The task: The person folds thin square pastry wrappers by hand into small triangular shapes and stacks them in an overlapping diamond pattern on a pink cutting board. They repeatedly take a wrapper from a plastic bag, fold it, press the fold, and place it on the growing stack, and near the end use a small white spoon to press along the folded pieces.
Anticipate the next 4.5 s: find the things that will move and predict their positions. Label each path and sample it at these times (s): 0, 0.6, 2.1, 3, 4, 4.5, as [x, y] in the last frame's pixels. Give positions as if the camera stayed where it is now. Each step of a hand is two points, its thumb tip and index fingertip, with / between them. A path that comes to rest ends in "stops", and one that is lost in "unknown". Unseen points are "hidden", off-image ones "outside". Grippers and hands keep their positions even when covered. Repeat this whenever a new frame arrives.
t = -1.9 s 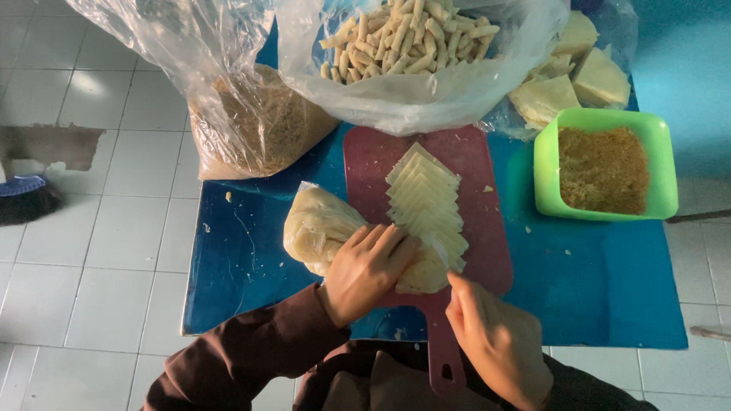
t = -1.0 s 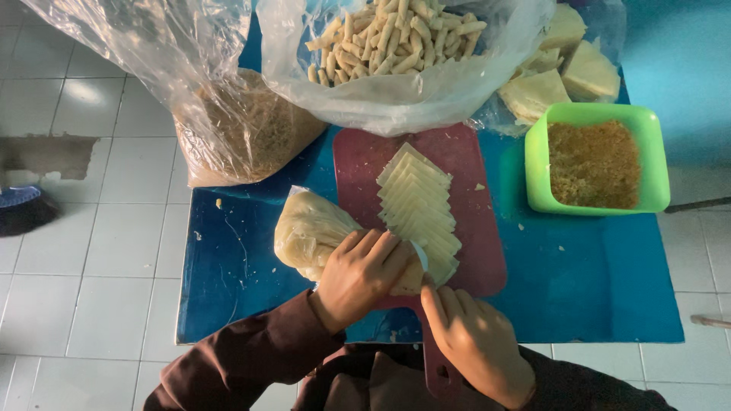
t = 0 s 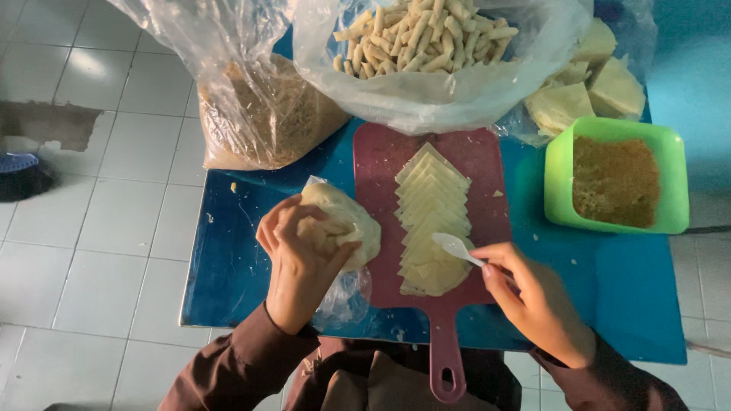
small white plastic spoon: [464, 252] [452, 247] [449, 252] [454, 235] [449, 185] [447, 197]
left hand: [351, 248]/[305, 212] [427, 300]/[433, 260] [435, 299]/[436, 261] [431, 297]/[436, 258] [432, 296]/[435, 259] [420, 260]/[421, 224]
right hand: [485, 272]/[477, 256] [477, 263]/[466, 245] [485, 271]/[460, 253] [483, 249]/[464, 232] [484, 205]/[463, 188] [470, 204]/[460, 196]

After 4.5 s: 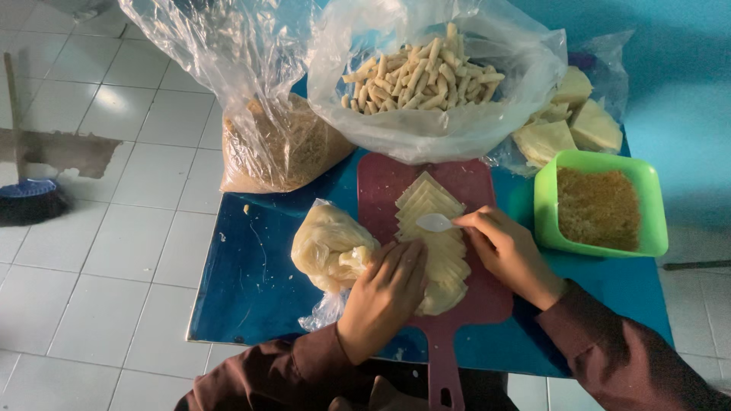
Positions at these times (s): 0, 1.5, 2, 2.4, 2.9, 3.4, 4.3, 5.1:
small white plastic spoon: [445, 224] [449, 193] [450, 199] [449, 198] [465, 202] [445, 198] [447, 177] [442, 175]
left hand: [420, 284]/[421, 249] [412, 277]/[415, 243] [419, 267]/[417, 232] [422, 265]/[418, 230] stops
right hand: [468, 230]/[458, 222] [482, 212]/[462, 197] [479, 214]/[463, 200] [475, 207]/[463, 198] [489, 213]/[477, 204] [481, 209]/[457, 196] [470, 191]/[458, 179] [470, 194]/[453, 175]

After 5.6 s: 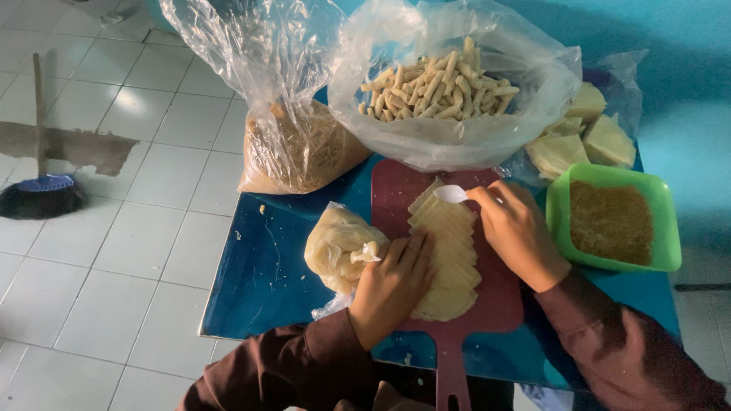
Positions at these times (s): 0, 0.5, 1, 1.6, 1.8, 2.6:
small white plastic spoon: [460, 195] [456, 194] [457, 218] [465, 217] [472, 212] [459, 220]
right hand: [483, 207]/[473, 197] [477, 207]/[464, 194] [479, 221]/[467, 212] [485, 214]/[475, 209] [494, 210]/[484, 206] [482, 218]/[474, 213]

